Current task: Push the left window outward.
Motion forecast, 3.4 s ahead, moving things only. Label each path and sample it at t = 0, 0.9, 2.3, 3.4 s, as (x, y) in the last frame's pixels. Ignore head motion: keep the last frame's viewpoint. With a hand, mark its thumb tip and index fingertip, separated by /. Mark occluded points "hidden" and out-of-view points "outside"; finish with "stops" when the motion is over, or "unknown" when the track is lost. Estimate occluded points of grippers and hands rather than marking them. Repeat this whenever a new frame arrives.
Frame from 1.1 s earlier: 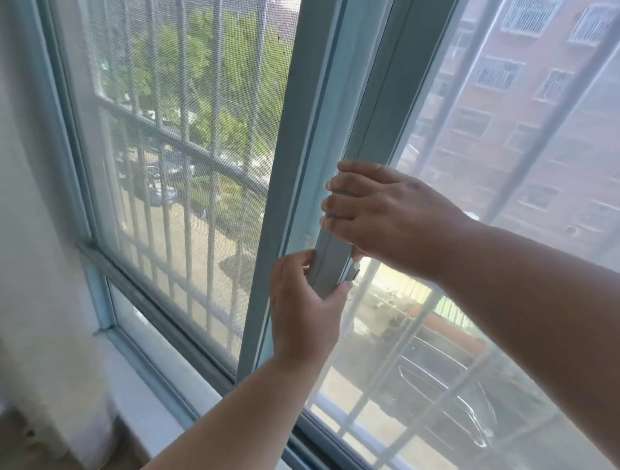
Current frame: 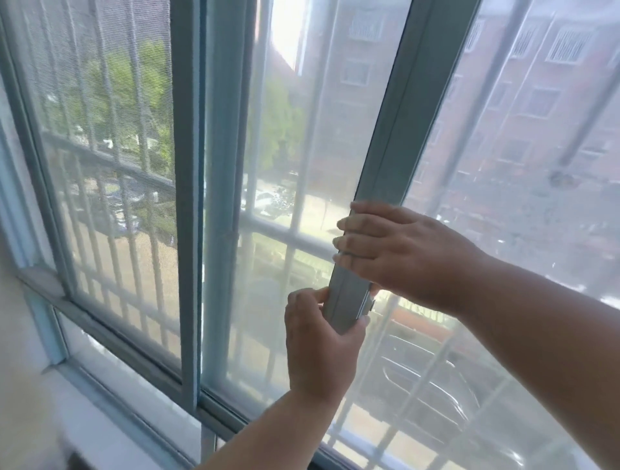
sliding glass window sash with blue-gray frame: (247, 213) (374, 244) (539, 290) outside
left hand: (365, 318)/(327, 298) (528, 408)/(487, 374) outside outside
right hand: (360, 246)/(348, 253) (567, 328)/(530, 327) outside outside

